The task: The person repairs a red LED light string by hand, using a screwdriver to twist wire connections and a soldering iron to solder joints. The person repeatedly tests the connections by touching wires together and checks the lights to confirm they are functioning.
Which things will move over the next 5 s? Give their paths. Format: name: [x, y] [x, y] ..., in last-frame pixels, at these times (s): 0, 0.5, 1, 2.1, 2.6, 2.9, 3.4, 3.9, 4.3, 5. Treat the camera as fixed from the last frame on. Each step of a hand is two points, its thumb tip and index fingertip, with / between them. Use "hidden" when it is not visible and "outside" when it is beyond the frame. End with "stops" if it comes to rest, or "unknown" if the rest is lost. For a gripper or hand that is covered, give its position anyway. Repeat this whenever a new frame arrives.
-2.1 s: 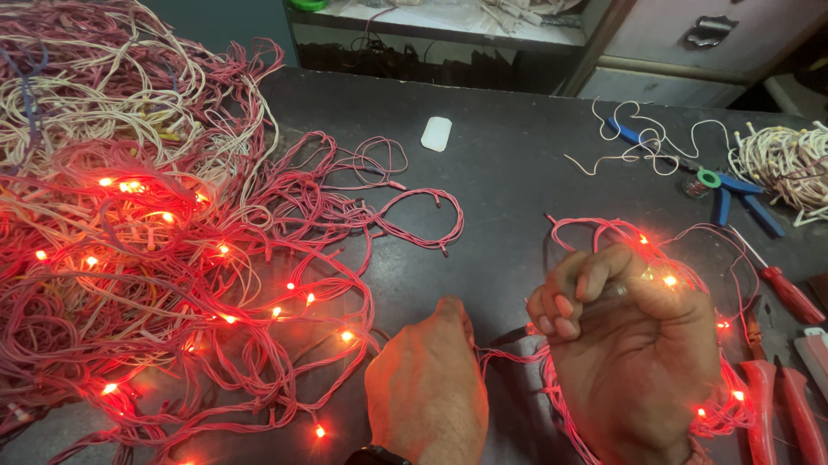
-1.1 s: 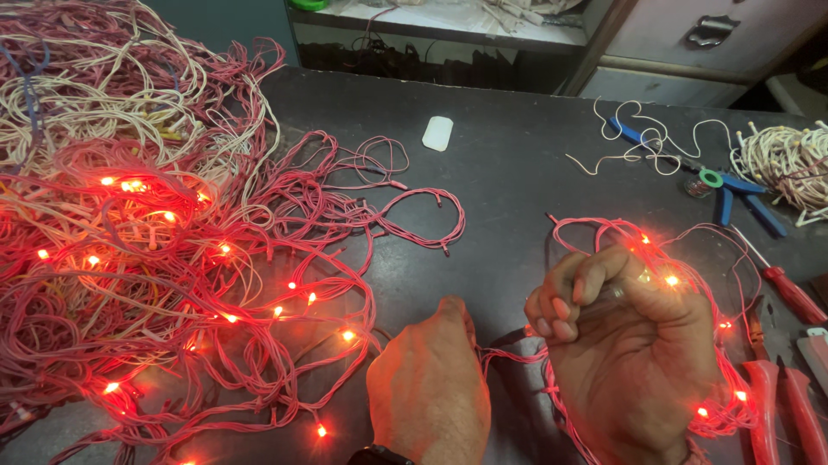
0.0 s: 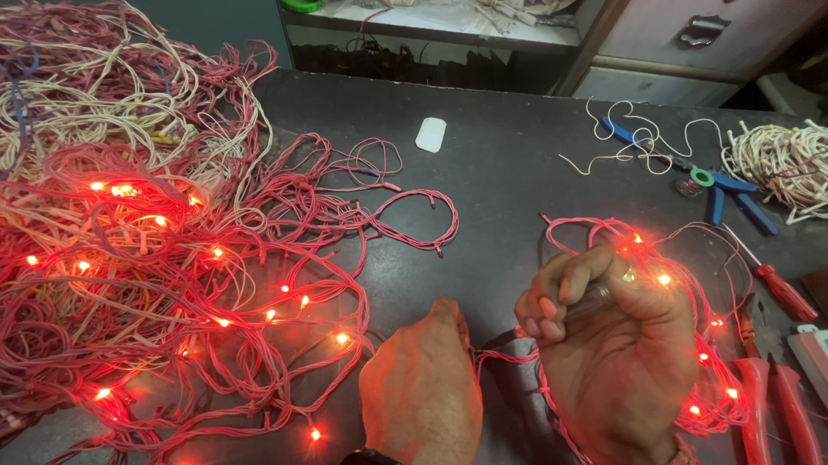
red LED light string: [486, 354] [487, 319] [484, 296] [468, 340] [450, 334] [431, 416] [457, 376] [454, 385] [458, 379] [467, 373]
clear-handled tester screwdriver: [568, 306] [669, 266] [653, 313] [571, 339] hidden hidden hidden [507, 360] [511, 363] [633, 299]
left hand: [456, 353]/[453, 335] [463, 293]/[457, 289] [456, 275]/[465, 279] [480, 325]/[479, 277] [399, 318]/[404, 307] [372, 398]/[367, 377] [430, 358]/[449, 334] [447, 370]/[438, 354] [440, 368]/[433, 357] [442, 366]/[437, 354]
right hand: [639, 273]/[579, 295] [694, 226]/[655, 251] [595, 330]/[588, 314] [488, 341]/[481, 321] [556, 312]/[549, 278] [513, 374]/[505, 347] [488, 372]/[484, 345] [471, 373]/[474, 352] [476, 383]/[483, 360] [712, 259]/[632, 269]

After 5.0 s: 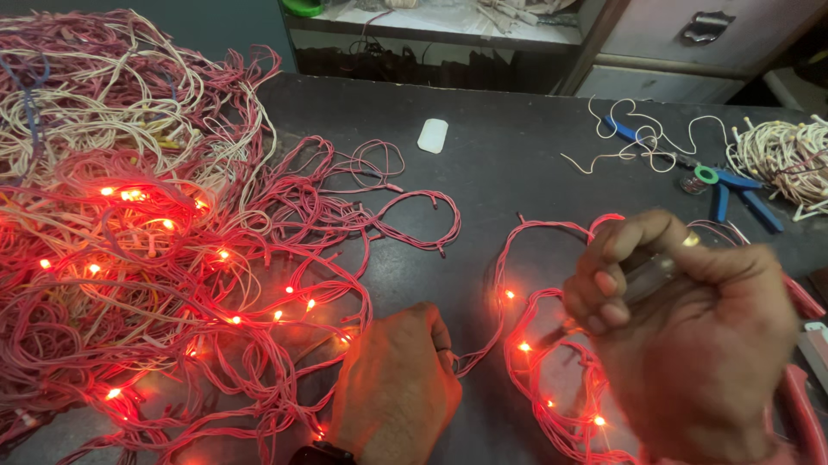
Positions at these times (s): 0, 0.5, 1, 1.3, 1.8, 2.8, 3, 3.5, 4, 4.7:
clear-handled tester screwdriver: [626, 289] [568, 308] [561, 307] [560, 307] [560, 309] [521, 299] [515, 299] [521, 300] [523, 300] [532, 300]
right hand: [703, 249]/[625, 260] [638, 278]/[577, 284] [631, 276]/[564, 284] [628, 278]/[561, 287] [626, 278]/[561, 286] [578, 259]/[521, 270] [569, 251]/[513, 265] [575, 252]/[531, 273] [582, 259]/[538, 275] [587, 259]/[545, 276]

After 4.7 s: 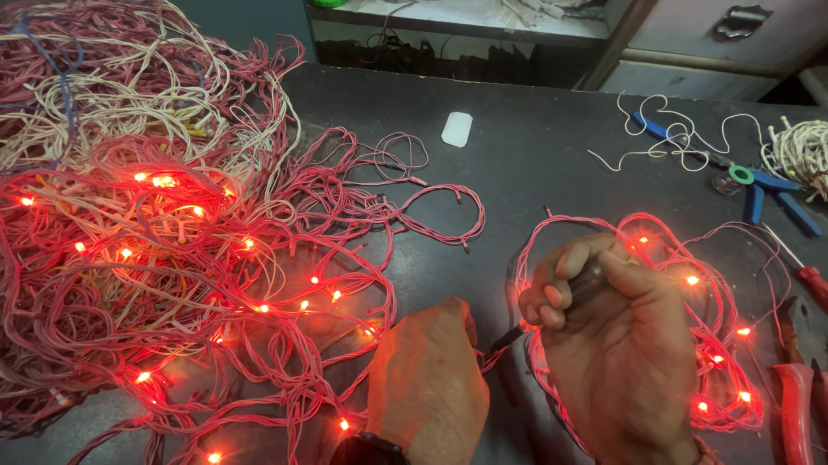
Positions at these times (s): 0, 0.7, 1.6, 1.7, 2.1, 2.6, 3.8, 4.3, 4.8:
red LED light string: [489, 363] [489, 356] [468, 312] [458, 302] [470, 302] [490, 321] [489, 349] stops
clear-handled tester screwdriver: [561, 298] [658, 267] [624, 277] [622, 284] [567, 308] [582, 324] [545, 359] [574, 333] [612, 299]
left hand: [457, 356]/[467, 334] [460, 357]/[462, 336] [410, 356]/[393, 355] [359, 355]/[346, 347] [267, 359]/[252, 329] [489, 358]/[465, 319] [478, 332]/[474, 336] [471, 329]/[469, 327] [470, 324]/[466, 331]
right hand: [621, 257]/[576, 273] [749, 223]/[692, 253] [593, 286]/[593, 249] [584, 287]/[587, 246] [537, 302]/[539, 288] [544, 330]/[543, 316] [525, 371]/[494, 345] [665, 262]/[609, 286] [684, 263]/[618, 278]

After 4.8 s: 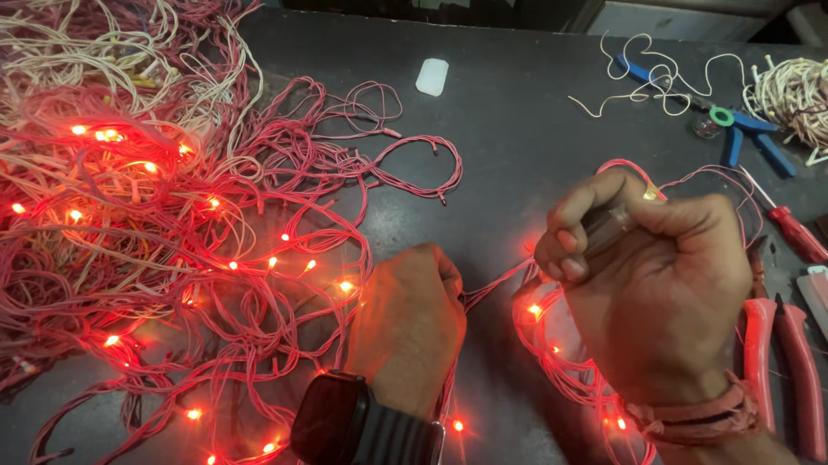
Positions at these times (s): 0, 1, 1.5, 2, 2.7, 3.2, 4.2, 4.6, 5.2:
clear-handled tester screwdriver: [591, 240] [569, 248] [566, 252] [567, 257] [570, 263] [567, 265] [539, 248] [558, 249] [556, 250]
left hand: [449, 277]/[445, 284] [447, 284]/[450, 281] [445, 292]/[451, 284] [456, 287]/[451, 285] [454, 287]/[453, 288] [446, 292]/[450, 293] [453, 289]/[452, 291] [444, 291]/[448, 290] [444, 295]/[448, 293]
right hand: [667, 199]/[598, 218] [652, 207]/[577, 234] [644, 214]/[574, 239] [647, 228]/[578, 249] [645, 237]/[578, 256] [639, 236]/[573, 255] [596, 207]/[540, 217] [633, 209]/[580, 226] [630, 213]/[576, 234]

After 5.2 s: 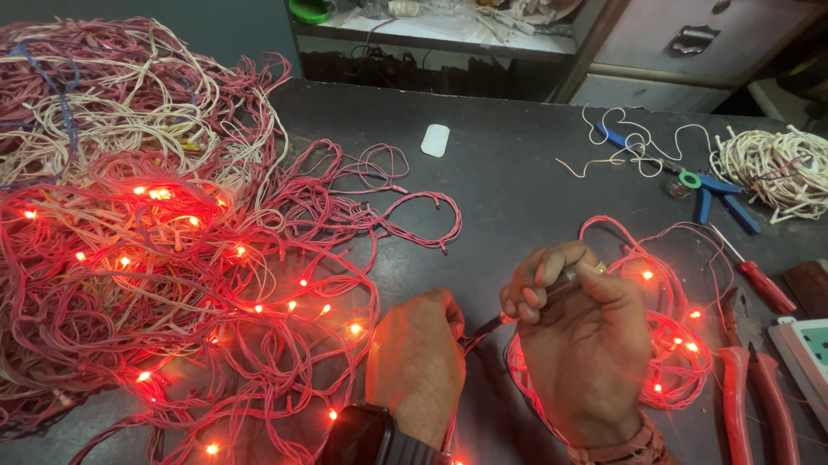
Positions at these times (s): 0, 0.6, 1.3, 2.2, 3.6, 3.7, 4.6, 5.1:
red LED light string: [468, 344] [466, 343] [468, 345] [469, 343] [492, 334] stops
clear-handled tester screwdriver: [537, 297] [536, 297] [531, 295] [523, 293] [567, 302] [568, 301] [586, 293] [589, 289]
left hand: [442, 335]/[446, 333] [442, 334]/[446, 332] [443, 335]/[448, 327] [443, 335]/[448, 328] [472, 330]/[477, 322] [471, 330]/[475, 321] [472, 327]/[470, 303] [471, 322]/[468, 297]
right hand: [594, 268]/[552, 284] [594, 266]/[549, 282] [584, 263]/[544, 278] [573, 257]/[528, 265] [641, 283]/[588, 280] [640, 273]/[587, 270] [636, 268]/[594, 285] [637, 264]/[596, 284]

